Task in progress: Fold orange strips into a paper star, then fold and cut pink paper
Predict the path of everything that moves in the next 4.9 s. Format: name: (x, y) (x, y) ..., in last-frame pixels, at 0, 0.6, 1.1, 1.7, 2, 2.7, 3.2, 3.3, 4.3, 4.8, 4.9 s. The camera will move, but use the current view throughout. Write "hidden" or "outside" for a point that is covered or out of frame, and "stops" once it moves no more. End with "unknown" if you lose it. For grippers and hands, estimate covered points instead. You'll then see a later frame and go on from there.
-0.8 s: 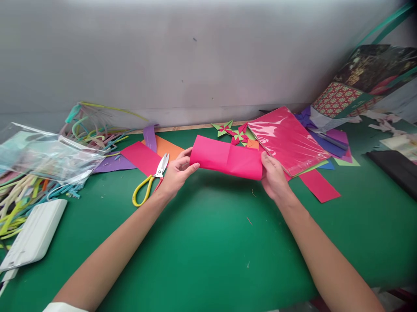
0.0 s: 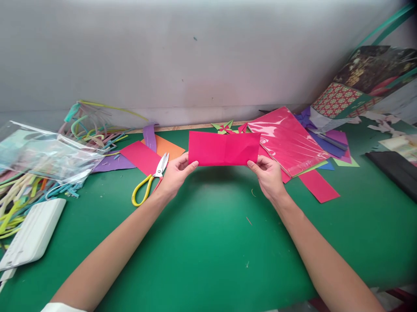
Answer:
pink paper sheet: (223, 149) (221, 169) (224, 176) (220, 173) stops

